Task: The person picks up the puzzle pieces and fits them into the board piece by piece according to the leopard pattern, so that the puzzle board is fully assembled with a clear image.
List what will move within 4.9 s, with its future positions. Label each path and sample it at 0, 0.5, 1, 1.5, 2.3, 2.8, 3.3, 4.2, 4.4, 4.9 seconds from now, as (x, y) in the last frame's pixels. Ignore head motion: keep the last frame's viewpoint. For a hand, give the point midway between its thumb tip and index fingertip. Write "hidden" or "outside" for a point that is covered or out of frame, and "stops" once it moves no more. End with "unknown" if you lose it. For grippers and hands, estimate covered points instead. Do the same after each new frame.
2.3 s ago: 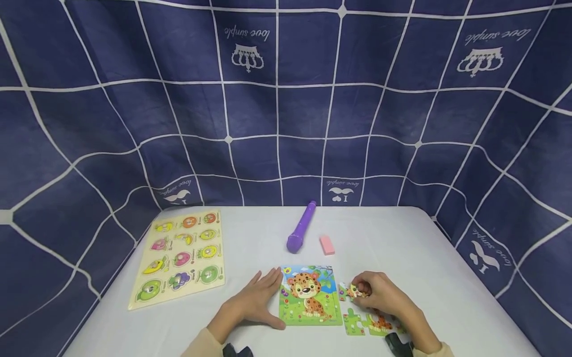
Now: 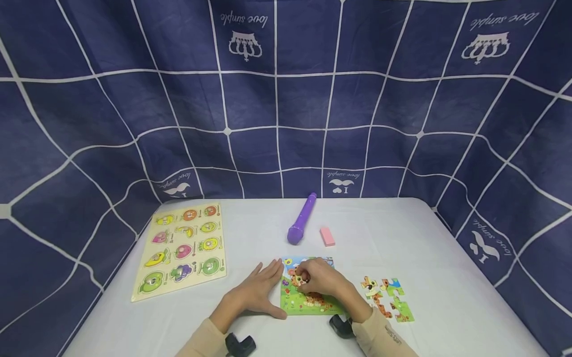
right hand: (296, 288) (295, 289) (295, 288) (294, 286) (310, 287) (339, 290) (362, 293) (373, 296) (374, 297) (377, 292)

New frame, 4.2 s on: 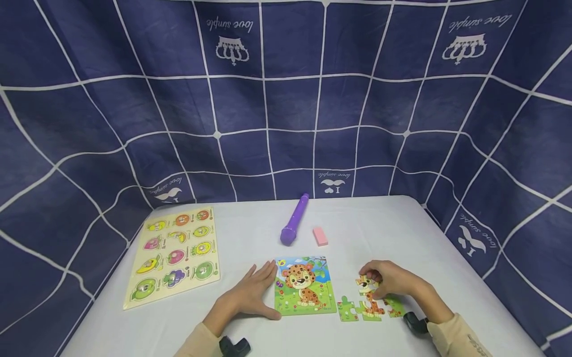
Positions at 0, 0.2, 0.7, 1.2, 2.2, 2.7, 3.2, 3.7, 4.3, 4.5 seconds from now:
puzzle piece with leopard face: (366, 285) (366, 284) (368, 283) (366, 281) (340, 280) (307, 280) (304, 282) stops
right hand: (366, 293) (366, 294) (369, 289) (367, 286) (338, 284) (310, 286) (303, 285) stops

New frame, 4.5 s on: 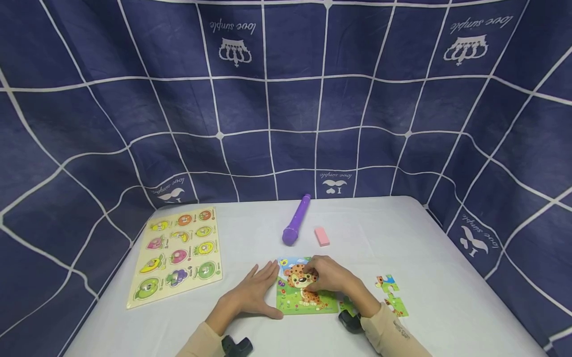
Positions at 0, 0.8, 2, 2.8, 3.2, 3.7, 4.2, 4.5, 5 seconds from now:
right hand: (301, 287) (305, 285) (379, 290) (389, 289) (392, 290) (392, 291) (392, 292) (390, 290) (387, 288)

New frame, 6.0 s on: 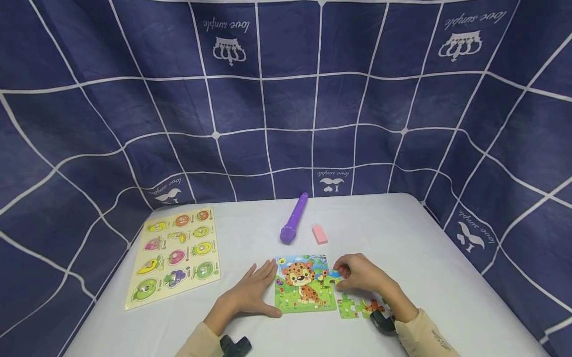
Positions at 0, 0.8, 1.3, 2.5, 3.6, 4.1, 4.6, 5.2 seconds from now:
right hand: (335, 284) (320, 285) (320, 281) (322, 282) (344, 311) (346, 315) stops

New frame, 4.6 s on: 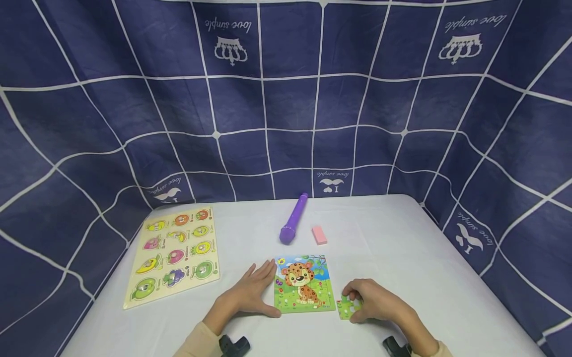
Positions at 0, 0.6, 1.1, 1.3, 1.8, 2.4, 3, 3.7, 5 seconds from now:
green grass corner puzzle piece: (346, 308) (346, 307) (343, 299) (341, 298) (318, 292) (288, 297) (286, 299) stops
right hand: (346, 316) (345, 315) (343, 306) (341, 304) (317, 295) (287, 302) (284, 301) stops

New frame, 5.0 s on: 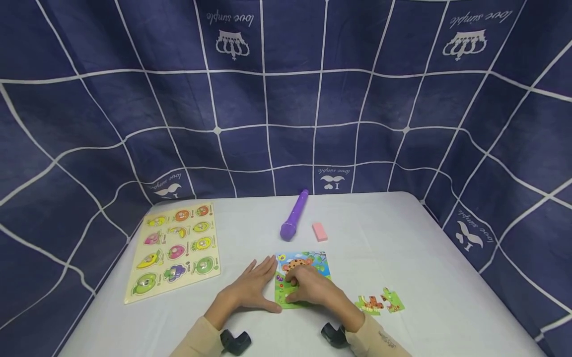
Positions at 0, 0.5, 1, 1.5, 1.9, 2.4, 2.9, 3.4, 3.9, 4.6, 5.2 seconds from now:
puzzle piece with leopard paws: (371, 305) (371, 305) (371, 305) (371, 305) (368, 305) (370, 305) (370, 307) (370, 306) (368, 300) (365, 300) (328, 293)
right hand: (282, 296) (287, 294) (307, 290) (345, 298) (370, 308) (376, 313) (377, 316) (377, 316) (375, 311) (373, 309) (332, 299)

